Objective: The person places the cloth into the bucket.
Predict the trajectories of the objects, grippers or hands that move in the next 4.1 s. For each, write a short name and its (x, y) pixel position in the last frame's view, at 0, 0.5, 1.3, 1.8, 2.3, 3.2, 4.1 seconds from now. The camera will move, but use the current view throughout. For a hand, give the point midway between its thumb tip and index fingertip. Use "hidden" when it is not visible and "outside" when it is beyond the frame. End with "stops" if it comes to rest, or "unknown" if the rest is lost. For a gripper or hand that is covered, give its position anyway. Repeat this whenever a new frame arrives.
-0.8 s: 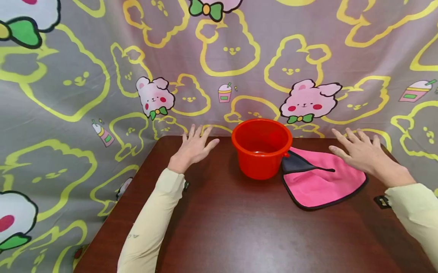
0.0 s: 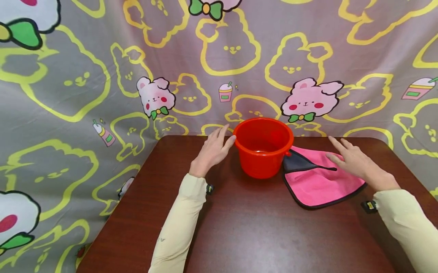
pink cloth with dark trim: (322, 176) (322, 176) (318, 180) (317, 178) (314, 170) (319, 139) (315, 99)
right hand: (328, 146) (321, 161) (322, 173) (329, 161) (333, 150) (347, 115) (343, 64)

